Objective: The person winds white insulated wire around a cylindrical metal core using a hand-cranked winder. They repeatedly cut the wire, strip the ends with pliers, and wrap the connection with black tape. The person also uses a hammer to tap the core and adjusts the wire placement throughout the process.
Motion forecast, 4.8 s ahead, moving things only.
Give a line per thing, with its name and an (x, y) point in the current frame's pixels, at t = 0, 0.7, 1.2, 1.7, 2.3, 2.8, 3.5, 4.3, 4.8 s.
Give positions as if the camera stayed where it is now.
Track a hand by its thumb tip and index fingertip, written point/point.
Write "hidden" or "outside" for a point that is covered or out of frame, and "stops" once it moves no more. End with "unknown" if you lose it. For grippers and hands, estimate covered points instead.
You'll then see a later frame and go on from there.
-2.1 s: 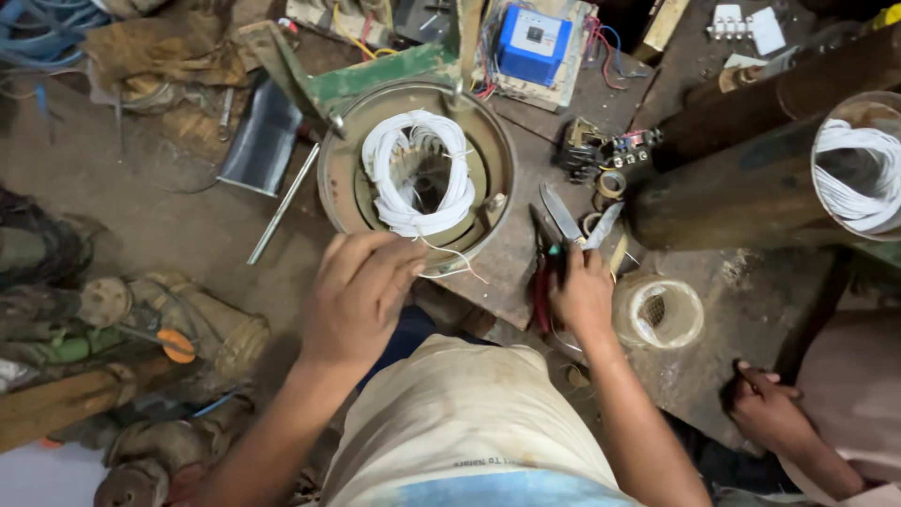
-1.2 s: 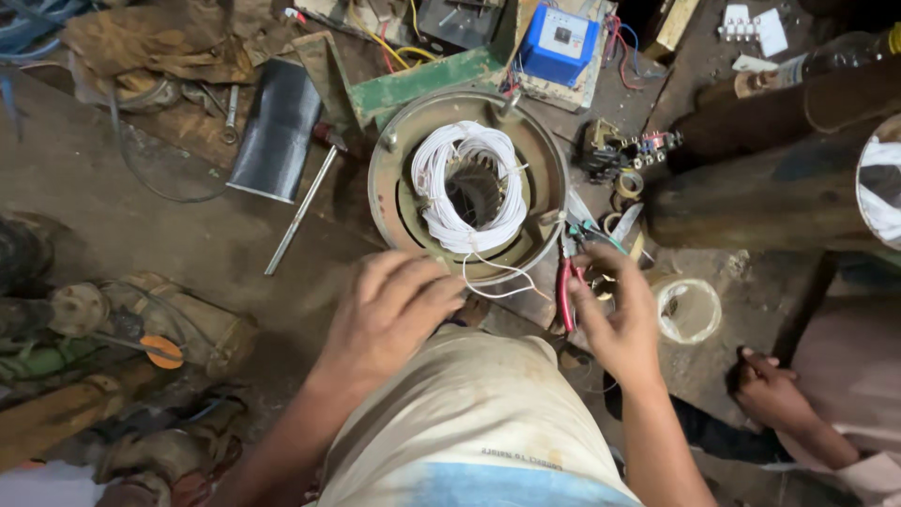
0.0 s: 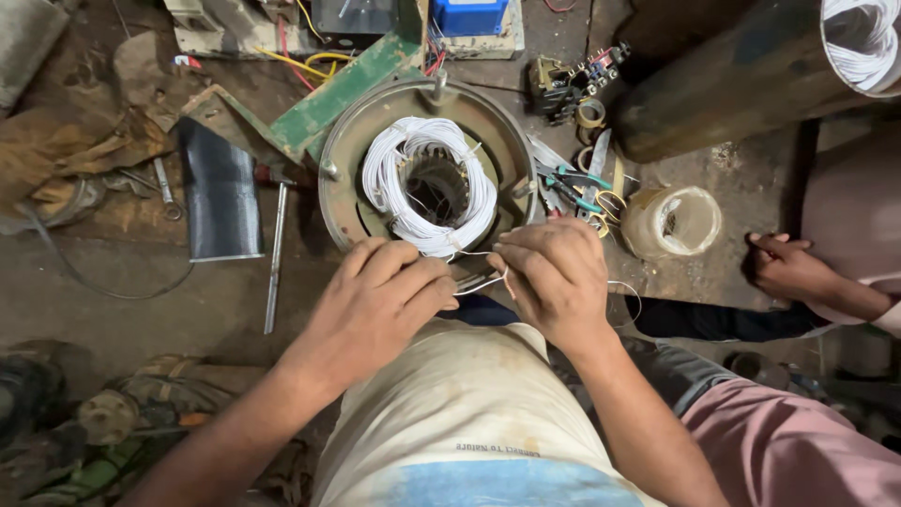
white wire lead with splice: (480, 282) (465, 298) (468, 312) (490, 299) (467, 291) (484, 293) (512, 256) (497, 270) (516, 261)
left hand: (443, 309)/(449, 292) (448, 237)/(444, 227) (434, 231)/(437, 229) (447, 288)/(442, 263) (430, 295)/(450, 293) (468, 302)/(466, 301) (508, 267)/(486, 269) (503, 286)/(479, 278) (510, 291)/(512, 272)
right hand: (491, 262)/(501, 251) (456, 328)/(487, 325) (462, 346)/(487, 351) (477, 331)/(506, 316) (468, 315)/(485, 304) (497, 317)/(494, 300) (534, 272)/(531, 262) (531, 282)/(530, 267) (548, 274)/(538, 260)

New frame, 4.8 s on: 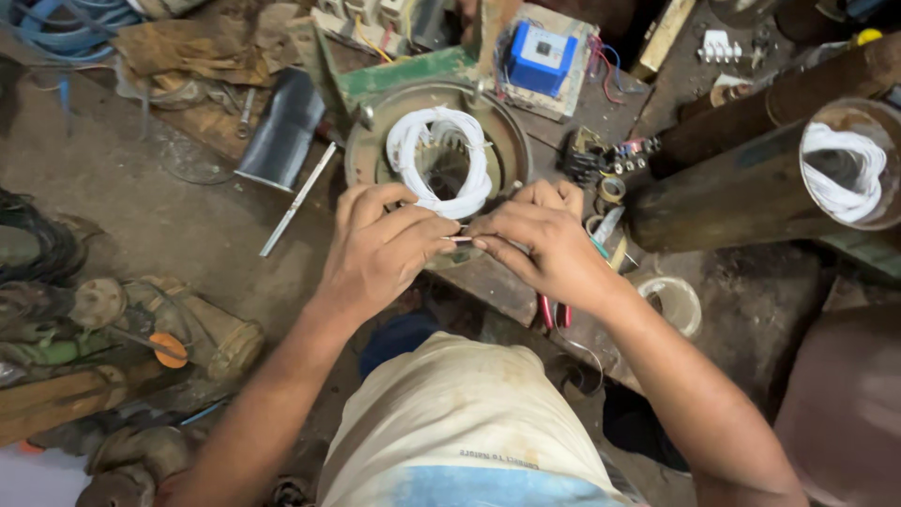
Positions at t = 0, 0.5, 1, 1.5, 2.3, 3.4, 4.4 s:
black electrical tape roll: (594, 225) (594, 225) (600, 218) (607, 210) (450, 291) (437, 271) (447, 248)
white wire lead with splice: (462, 239) (457, 231) (449, 234) (449, 234) (449, 234) (439, 241) (428, 243)
left hand: (438, 247)/(444, 230) (432, 241)/(454, 228) (422, 267)/(417, 235) (350, 307)/(345, 292) (418, 297)/(415, 261) (390, 228)/(393, 203) (391, 242)/(397, 224)
right hand: (477, 251)/(474, 236) (478, 346)/(487, 324) (597, 234)/(601, 231) (604, 193)/(617, 190) (445, 313)/(455, 310) (419, 279)/(429, 285) (431, 272)/(443, 241)

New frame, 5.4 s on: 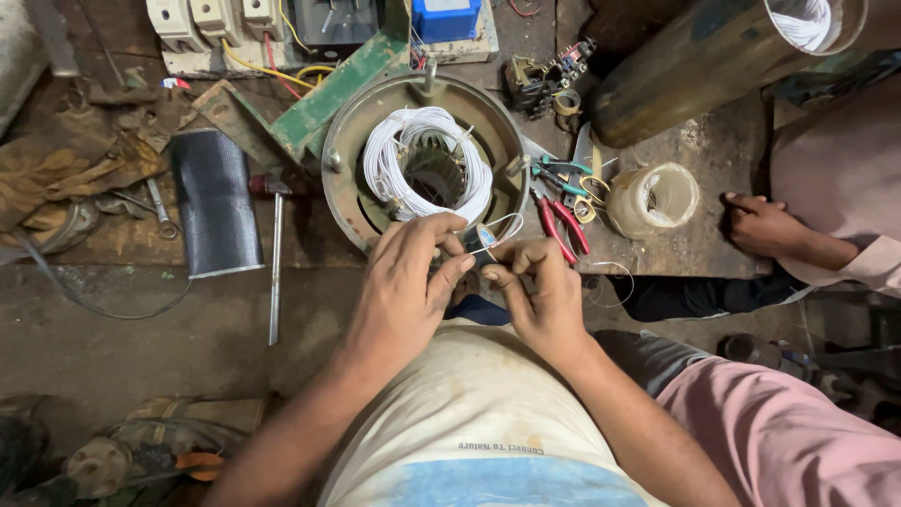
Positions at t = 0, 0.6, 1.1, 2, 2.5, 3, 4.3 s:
black electrical tape roll: (479, 242) (489, 268) (491, 246) (504, 276) (476, 219) (472, 211) (510, 199)
white wire lead with splice: (496, 241) (497, 242) (502, 242) (493, 243) (490, 240) (487, 229) (495, 219)
left hand: (468, 257)/(459, 226) (461, 258)/(470, 239) (479, 243)/(459, 244) (467, 255)/(468, 243) (473, 244)/(456, 237) (478, 235)/(461, 234) (494, 231)/(485, 223)
right hand: (493, 264)/(525, 262) (510, 284)/(540, 282) (520, 256)/(532, 246) (528, 259)/(552, 258) (505, 268)/(513, 248) (490, 251)/(517, 241) (557, 221)/(553, 198)

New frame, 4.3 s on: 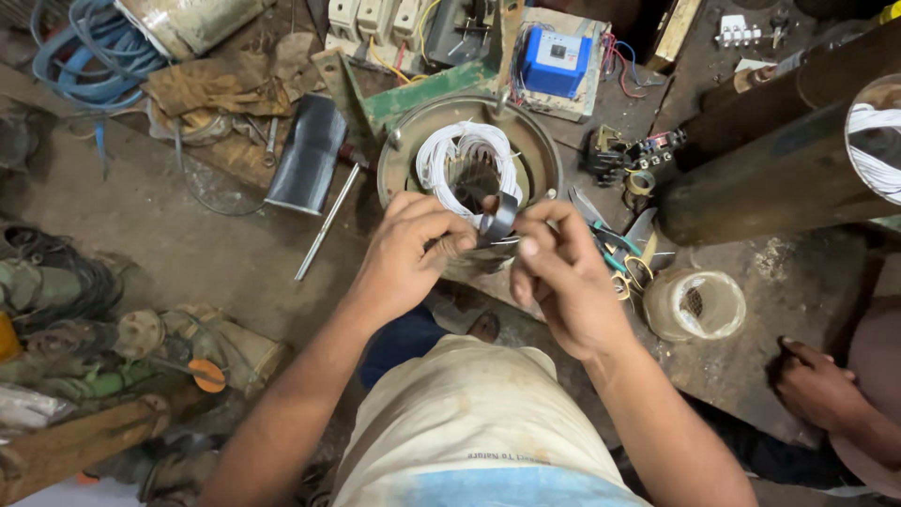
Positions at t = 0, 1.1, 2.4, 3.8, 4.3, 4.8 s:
black electrical tape roll: (498, 217) (486, 277) (494, 223) (471, 299) (493, 292) hidden
left hand: (473, 239)/(469, 230) (487, 226)/(468, 230) (488, 240)/(471, 233) (508, 252)/(482, 249) (503, 250)/(494, 242) (485, 245)/(477, 243)
right hand: (531, 252)/(539, 233) (484, 283)/(498, 270) (551, 240)/(521, 234) (495, 280)/(497, 286) (507, 284)/(493, 268) outside

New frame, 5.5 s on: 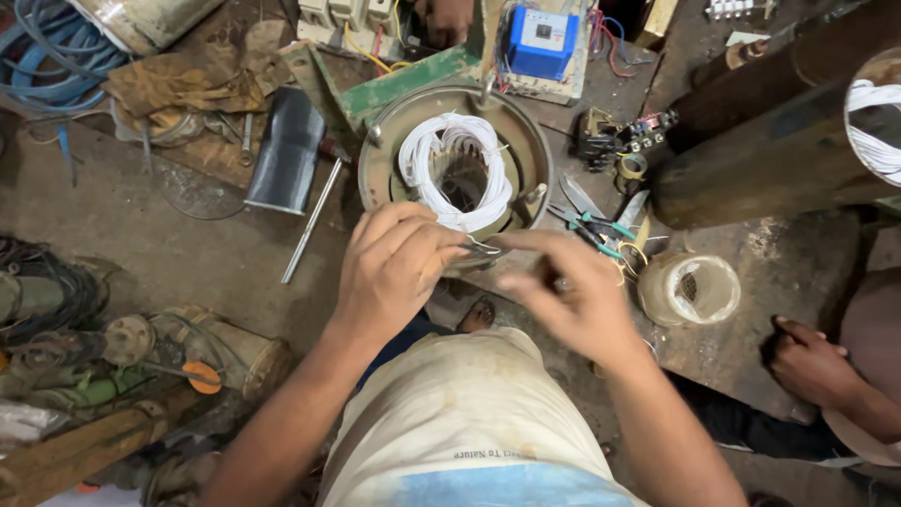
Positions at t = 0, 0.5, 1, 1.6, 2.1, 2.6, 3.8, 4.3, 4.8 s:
brass-handled scissors: (614, 235) (614, 235) (614, 235) (614, 235) (614, 235) (609, 234) (608, 299) (622, 333) (625, 362)
teal-handled pliers: (590, 225) (590, 225) (590, 225) (590, 225) (577, 226) (544, 216) stops
black rubber sheet: (286, 149) (286, 149) (286, 149) (286, 149) (286, 149) (286, 149) (248, 146) (508, 221) (598, 252)
left hand: (462, 251)/(457, 233) (466, 269)/(471, 260) (446, 272)/(464, 262) (254, 271)/(235, 261) (311, 293)/(297, 281) (297, 289)/(286, 278) (247, 149)/(208, 136) (399, 279)/(387, 234) (591, 268)/(580, 260)
right hand: (511, 281)/(517, 248) (524, 245)/(513, 241) (527, 267)/(507, 257) (651, 245)/(654, 240) (604, 239)/(608, 216) (615, 281)/(631, 251) (602, 337)/(595, 355) (601, 360)/(588, 367) (582, 397)/(588, 418)

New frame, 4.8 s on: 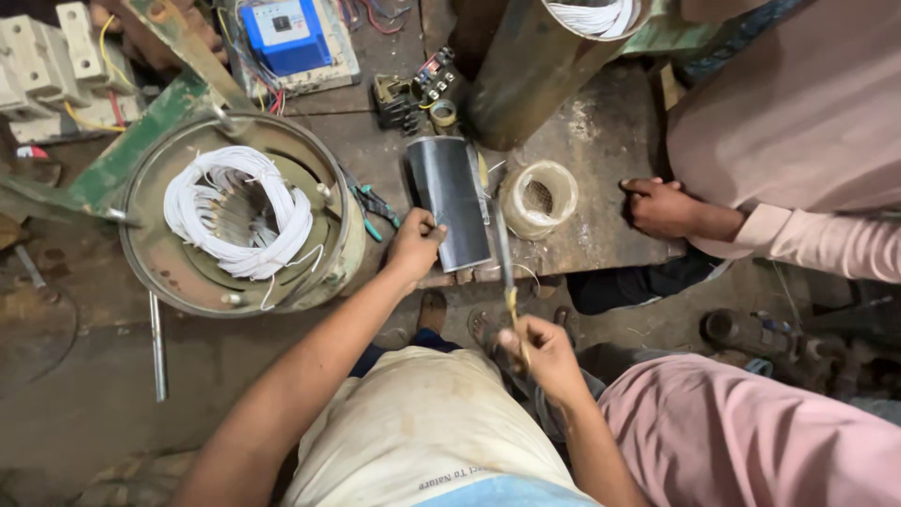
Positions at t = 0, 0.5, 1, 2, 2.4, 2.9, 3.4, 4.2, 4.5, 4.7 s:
brass-handled scissors: (510, 289) (483, 311) (458, 230) (453, 195) (453, 183) (454, 182) (426, 188) (413, 179) stops
black rubber sheet: (450, 201) (451, 199) (460, 191) (462, 171) (465, 171) (463, 174) (462, 196) stops
narrow black rubber strip: hidden hidden hidden (445, 219) (445, 211) (443, 204) hidden hidden (353, 330) (339, 330)
left hand: (452, 219)/(440, 217) (443, 190)/(426, 182) (446, 175)/(438, 154) (447, 166)/(437, 136) (444, 174)/(436, 145) (443, 183)/(438, 161) (424, 265)/(414, 249) (355, 293)/(351, 277) (347, 343)/(355, 339) (333, 342)/(342, 337)
right hand: (502, 336)/(516, 351) (503, 337)/(494, 365) (465, 243)/(457, 271) (445, 210)/(449, 238) (448, 195)/(456, 224) (446, 193)/(457, 222) (450, 214)/(442, 190) (411, 352)/(405, 322) (374, 347)/(365, 325) (359, 345)/(353, 324)

